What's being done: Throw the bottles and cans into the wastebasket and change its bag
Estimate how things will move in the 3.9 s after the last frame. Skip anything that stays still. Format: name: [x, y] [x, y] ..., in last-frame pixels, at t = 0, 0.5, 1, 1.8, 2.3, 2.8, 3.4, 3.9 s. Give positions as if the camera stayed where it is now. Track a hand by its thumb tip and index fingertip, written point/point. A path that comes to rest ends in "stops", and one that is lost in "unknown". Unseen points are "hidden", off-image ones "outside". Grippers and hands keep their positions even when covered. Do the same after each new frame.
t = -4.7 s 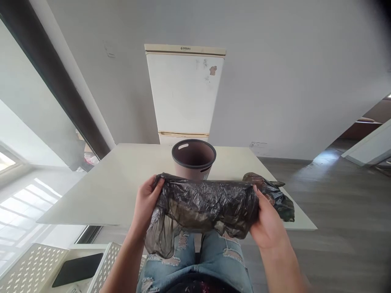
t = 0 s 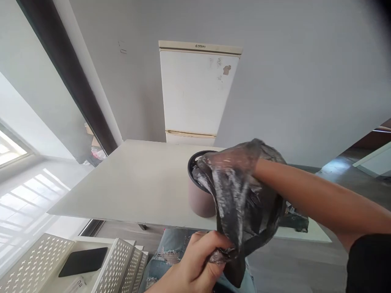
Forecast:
empty black trash bag: [241, 203] [201, 189] [204, 190] [217, 180] [216, 181] [217, 181] [217, 182] [214, 182]
left hand: [222, 257]/[230, 252] [168, 203]/[165, 199] [174, 214]/[161, 197] [189, 175]/[192, 167] [187, 186]/[183, 198] [191, 193]/[183, 183] [190, 199]/[186, 197] [185, 194]/[176, 176]

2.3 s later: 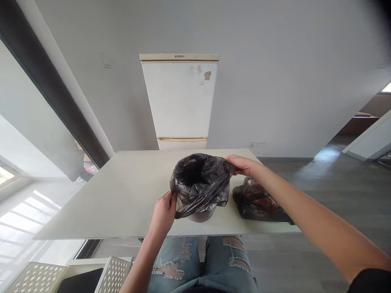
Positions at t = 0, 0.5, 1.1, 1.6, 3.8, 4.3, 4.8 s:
left hand: [176, 193]/[173, 206] [180, 200]/[172, 191] [181, 206]/[177, 204] [173, 202]/[164, 185] [161, 196]/[165, 188] [180, 173]/[180, 178] [171, 175]/[174, 181]
right hand: [219, 165]/[226, 166] [231, 169]/[233, 175] [232, 179]/[235, 182] [236, 173]/[236, 169] [187, 154]/[184, 153] [208, 165]/[209, 162] [214, 154]/[216, 158]

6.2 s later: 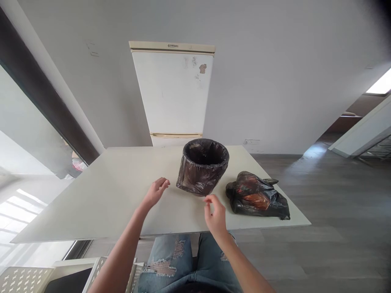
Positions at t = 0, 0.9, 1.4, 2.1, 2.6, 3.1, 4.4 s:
mauve plastic wastebasket: [204, 166] [225, 151] [232, 149] stops
empty black trash bag: [203, 167] [223, 150] [231, 149] stops
filled black trash bag: [257, 196] [257, 196] [257, 196] [259, 197] [224, 191] [179, 184] [175, 180]
left hand: [168, 181]/[169, 187] [164, 185]/[158, 192] [164, 186]/[158, 192] [163, 186]/[158, 192] [164, 187]/[158, 193] [151, 178]/[157, 180] unknown
right hand: [206, 203]/[203, 198] [210, 176]/[216, 162] [211, 181]/[215, 166] [295, 194]/[286, 193] [242, 187]/[239, 184] [197, 175]/[195, 173] [201, 177]/[199, 166]

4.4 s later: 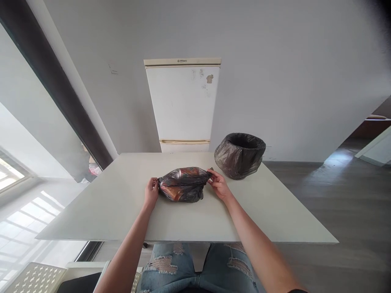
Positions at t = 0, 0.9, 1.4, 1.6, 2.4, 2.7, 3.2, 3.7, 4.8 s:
filled black trash bag: [183, 185] [183, 186] [188, 187] [192, 189] [188, 190] [183, 195] [182, 196] [195, 196] [193, 193]
right hand: [209, 183]/[208, 171] [207, 178]/[206, 179] [210, 176]/[209, 177] [209, 178]/[207, 178] [217, 175]/[216, 174] [210, 180]/[209, 176] [206, 195]/[203, 196] [208, 219]/[206, 215] [191, 212]/[185, 205]

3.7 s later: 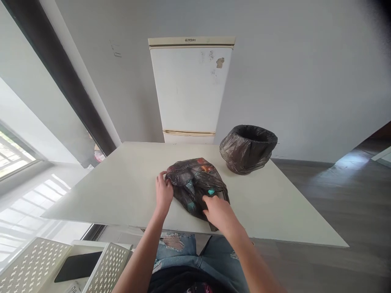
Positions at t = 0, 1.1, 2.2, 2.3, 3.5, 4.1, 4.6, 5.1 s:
clear bottle with teal cap: [191, 193] [187, 195] [118, 161] [122, 161] stops
clear bottle with teal cap: [206, 187] [206, 187] [206, 187] [206, 187] [207, 180] [172, 198] [135, 188] [105, 179]
left hand: [167, 180]/[168, 173] [178, 212]/[185, 211] [130, 165]/[118, 164] [132, 164]/[120, 162] [175, 203]/[175, 195] [167, 205]/[161, 188] unknown
right hand: [207, 211]/[206, 207] [191, 204]/[185, 195] [207, 230]/[202, 234] [209, 226]/[205, 230] [218, 188]/[220, 183] [214, 231]/[216, 208] [208, 218]/[204, 221] [208, 205]/[200, 201]

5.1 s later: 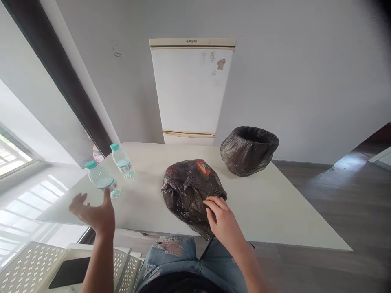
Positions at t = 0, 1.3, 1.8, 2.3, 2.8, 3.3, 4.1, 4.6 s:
orange soda can: hidden hidden hidden hidden [215, 215] [204, 257] [141, 168] [145, 168]
left hand: [113, 188]/[91, 190] [168, 193]/[168, 187] [166, 191]/[167, 190] [164, 190]/[164, 190] [162, 194]/[160, 181] [204, 264]/[217, 233] [150, 169]/[140, 169] [153, 170]/[142, 165]
right hand: [209, 208]/[201, 203] [174, 185]/[174, 186] [180, 179]/[178, 182] unknown

